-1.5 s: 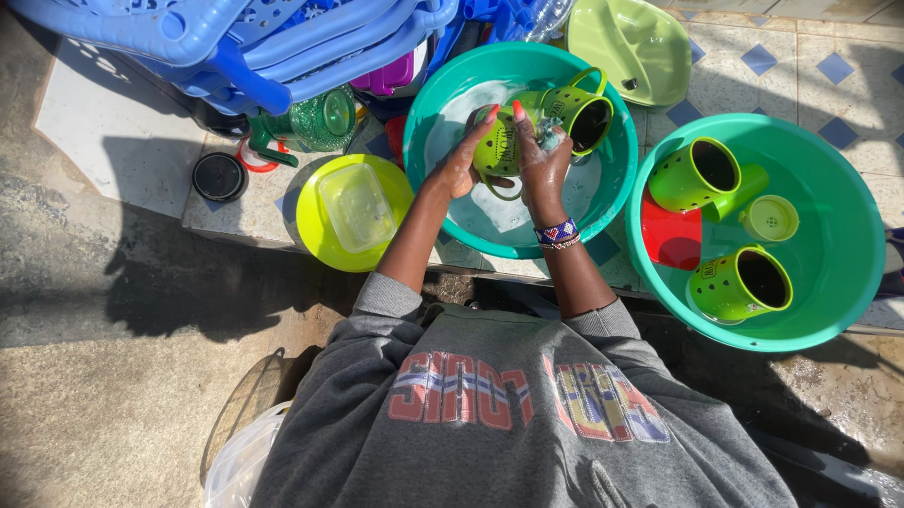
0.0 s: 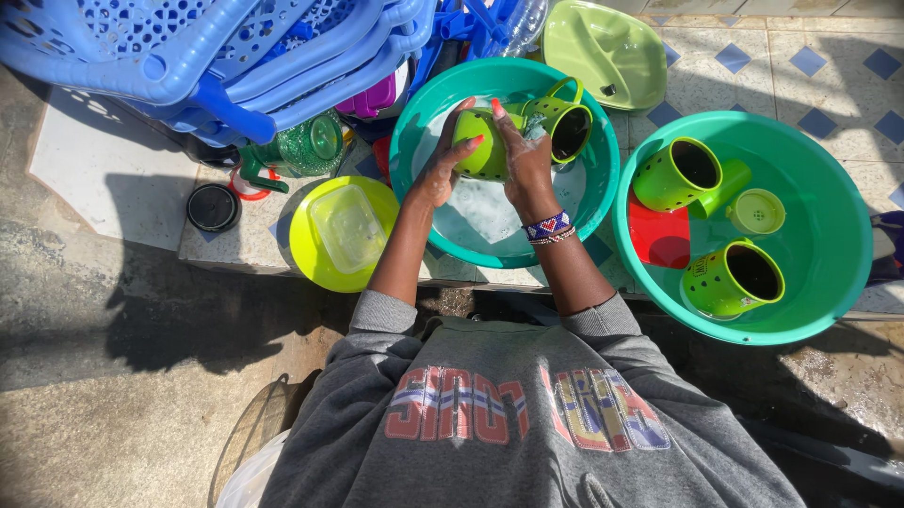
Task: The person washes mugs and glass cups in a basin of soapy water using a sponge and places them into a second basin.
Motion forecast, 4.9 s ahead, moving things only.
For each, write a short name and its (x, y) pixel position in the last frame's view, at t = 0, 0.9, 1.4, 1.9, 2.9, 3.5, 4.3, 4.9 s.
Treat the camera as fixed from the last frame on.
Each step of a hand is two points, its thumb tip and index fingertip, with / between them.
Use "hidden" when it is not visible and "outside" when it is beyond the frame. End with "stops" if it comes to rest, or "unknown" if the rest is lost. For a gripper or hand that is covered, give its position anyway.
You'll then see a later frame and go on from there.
lime green mug with black hearts: (483, 144) (483, 140) (475, 141) (483, 148) (496, 150) (490, 165) (477, 169) (472, 170)
soapy blue-green sponge: (533, 134) (486, 156) (498, 147) (491, 173) (492, 170) (535, 131) (523, 162) (518, 179)
left hand: (471, 142)/(469, 103) (441, 112)/(453, 107) (459, 122)/(465, 106) (461, 121)/(482, 106) (462, 119)/(465, 128) (475, 145)/(484, 128) (463, 160)/(468, 141) (475, 176)/(481, 154)
right hand: (501, 110)/(502, 106) (472, 189)/(473, 148) (467, 158)/(476, 147) (459, 184)/(463, 161) (490, 199)/(486, 146) (503, 135)/(518, 120) (518, 169)/(527, 136) (511, 174)/(505, 162)

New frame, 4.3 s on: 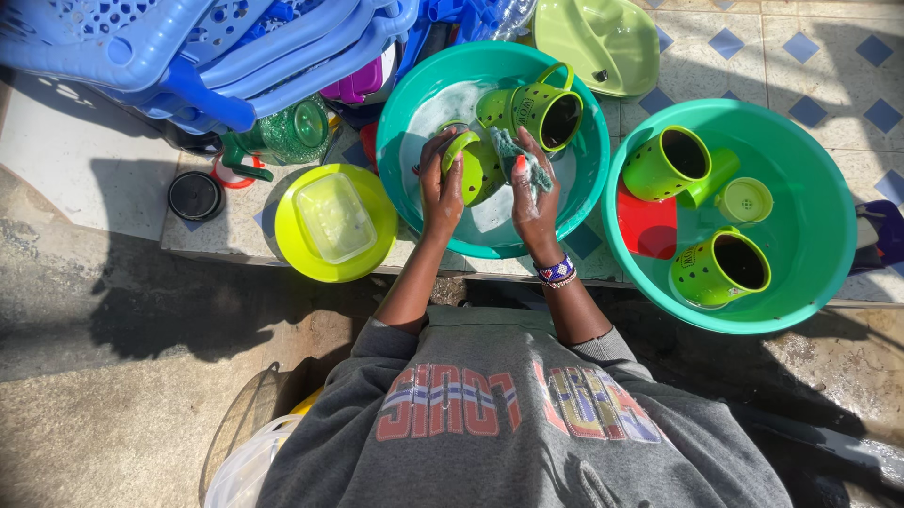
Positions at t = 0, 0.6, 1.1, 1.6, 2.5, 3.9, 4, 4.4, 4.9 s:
lime green mug with black hearts: (473, 164) (468, 164) (471, 161) (474, 169) (472, 164) (490, 151) (503, 155) (501, 123) (471, 137)
soapy blue-green sponge: (520, 157) (514, 173) (517, 159) (516, 164) (514, 157) (538, 142) (547, 133) (557, 132) (505, 123)
left hand: (459, 154)/(464, 135) (471, 171)/(477, 148) (478, 177)/(486, 149) (479, 172)/(486, 154) (463, 156)/(465, 140) (448, 147)/(456, 134) (464, 140)/(470, 133) (454, 125)/(481, 113) (462, 139)/(478, 126)
right hand: (515, 164)/(524, 129) (508, 168)/(501, 156) (521, 141)/(510, 156) (511, 157)/(503, 151) (499, 156)/(493, 150) (537, 125)/(524, 112) (543, 120)/(526, 115) (552, 115)/(545, 109) (492, 134)/(505, 114)

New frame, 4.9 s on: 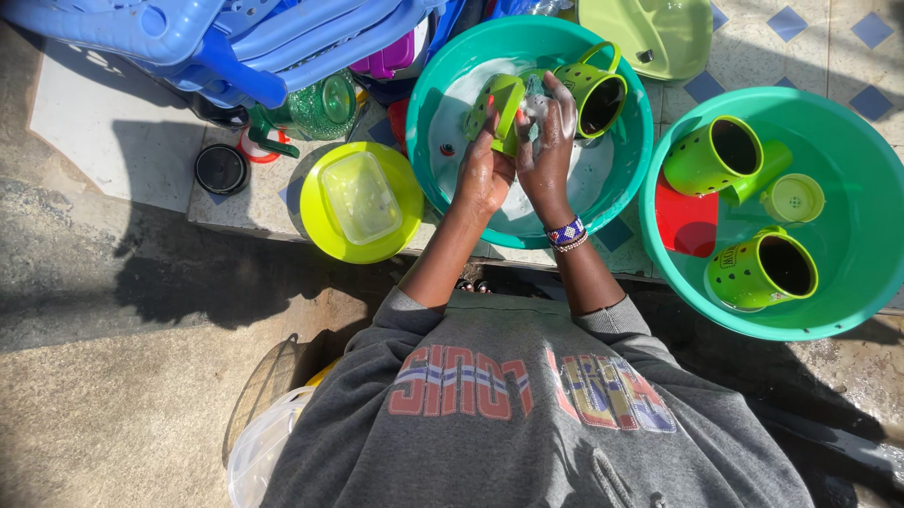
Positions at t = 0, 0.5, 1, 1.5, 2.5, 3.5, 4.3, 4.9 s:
lime green mug with black hearts: (497, 116) (507, 113) (493, 112) (501, 105) (481, 130) stops
soapy blue-green sponge: (534, 102) (554, 96) (495, 141) (555, 105) (514, 125) (508, 133) (512, 122) (492, 139)
left hand: (487, 119)/(505, 104) (470, 114)/(482, 94) (474, 108)/(497, 104) (449, 110)/(478, 96) (442, 95)/(448, 84) (447, 102)/(453, 94) (444, 100)/(450, 90) (439, 101)/(447, 95)
right hand: (520, 114)/(534, 93) (550, 104)/(561, 78) (495, 164)/(494, 130) (540, 119)/(573, 90) (522, 157)/(509, 120) (502, 166)/(511, 125) (511, 153)/(524, 113) (499, 174)/(484, 134)

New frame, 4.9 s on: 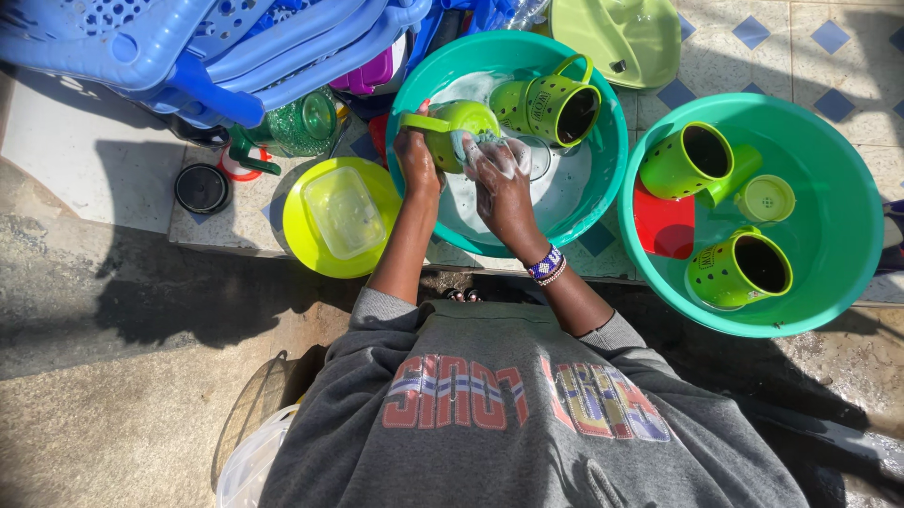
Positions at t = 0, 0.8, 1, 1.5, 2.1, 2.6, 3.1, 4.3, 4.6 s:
lime green mug with black hearts: (460, 135) (460, 126) (460, 120) (472, 102) (488, 104) (467, 131) (472, 146) (463, 156) (465, 158)
soapy blue-green sponge: (473, 144) (467, 113) (492, 113) (518, 97) (524, 106) (492, 120) (506, 129) (485, 131) (489, 131)
left hand: (420, 107)/(428, 101) (444, 118)/(446, 111) (462, 125)/(453, 101) (480, 128)/(476, 108) (473, 127)/(472, 111) (457, 131)/(444, 141) (445, 143)/(440, 142) stops
right hand: (481, 179)/(465, 139) (481, 150)/(466, 114) (498, 140)/(487, 93) (518, 114)/(522, 89) (524, 128)/(531, 99) (500, 135)/(499, 103) (509, 125)/(495, 96) (474, 166)/(472, 129) (482, 156)/(480, 127)

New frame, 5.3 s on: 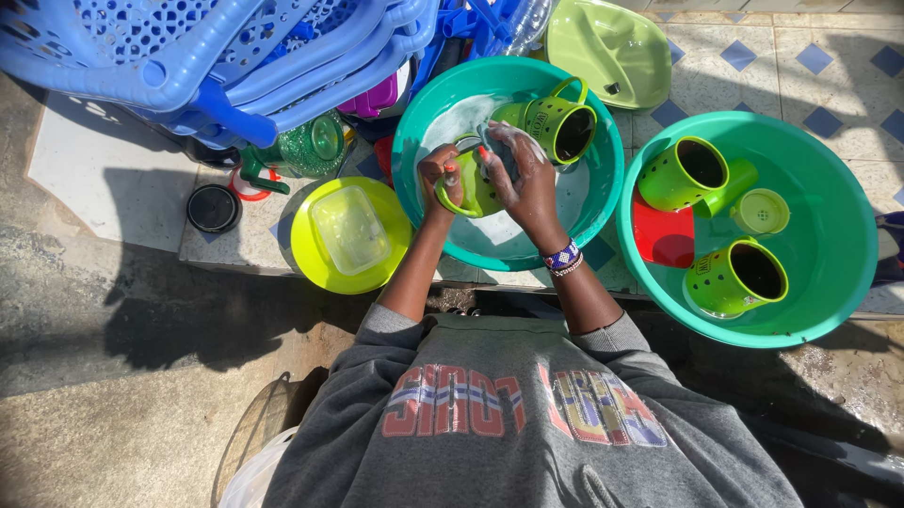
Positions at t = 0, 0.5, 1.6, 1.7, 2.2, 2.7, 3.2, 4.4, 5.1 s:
lime green mug with black hearts: (473, 178) (475, 178) (487, 173) (494, 168) (490, 135) (492, 144) (502, 135) (484, 158) (484, 143)
soapy blue-green sponge: (494, 145) (501, 143) (512, 147) (530, 144) (517, 143) (523, 138) (517, 154) (532, 149) (506, 127)
left hand: (450, 168)/(452, 169) (426, 147)/(447, 156) (428, 138)/(457, 140) (433, 144)/(441, 126) (474, 143)/(486, 126) (457, 147)/(482, 129) (468, 146)/(492, 131) (427, 142)/(444, 129) (460, 148)/(473, 129)
right hand: (487, 156)/(492, 135) (496, 147)/(499, 132) (519, 149)/(508, 137) (539, 145)/(526, 128) (506, 166)/(523, 134) (518, 161)/(518, 128) (504, 173)/(504, 155) (526, 152)/(524, 130) (502, 146)/(503, 126)

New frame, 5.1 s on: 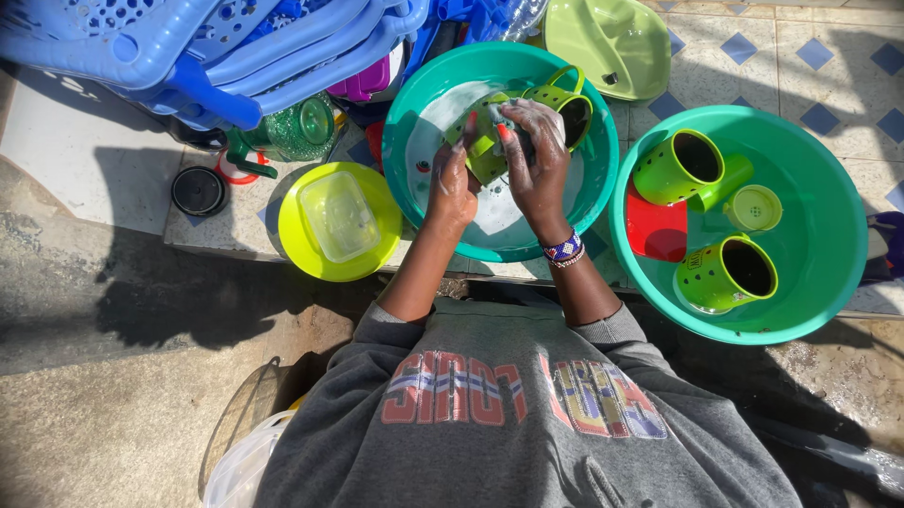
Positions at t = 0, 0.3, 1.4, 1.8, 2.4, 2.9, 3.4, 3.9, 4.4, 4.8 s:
lime green mug with black hearts: (483, 138) (465, 131) (481, 133) (485, 152) (502, 177) (503, 169) (515, 138) (482, 154) (492, 155) (483, 160)
soapy blue-green sponge: (507, 121) (480, 131) (507, 142) (498, 142) (520, 136) (536, 130) (560, 150) (515, 155) (526, 143) (516, 155)
left hand: (460, 143)/(473, 124) (460, 151)/(475, 134) (482, 153)/(486, 132) (458, 147)/(475, 146) (468, 162)/(471, 180) (452, 151)/(468, 138) (491, 191)/(478, 119) (476, 152)/(459, 115) (498, 174)/(478, 111) (474, 154)/(464, 120)
right hand: (502, 141)/(505, 121) (480, 141)/(483, 119) (509, 159)/(514, 144) (503, 168)/(499, 138) (521, 135)/(510, 119) (554, 139)/(526, 119) (568, 140)/(560, 115) (510, 173)/(520, 137) (523, 167)/(531, 135) (520, 171)/(522, 145)

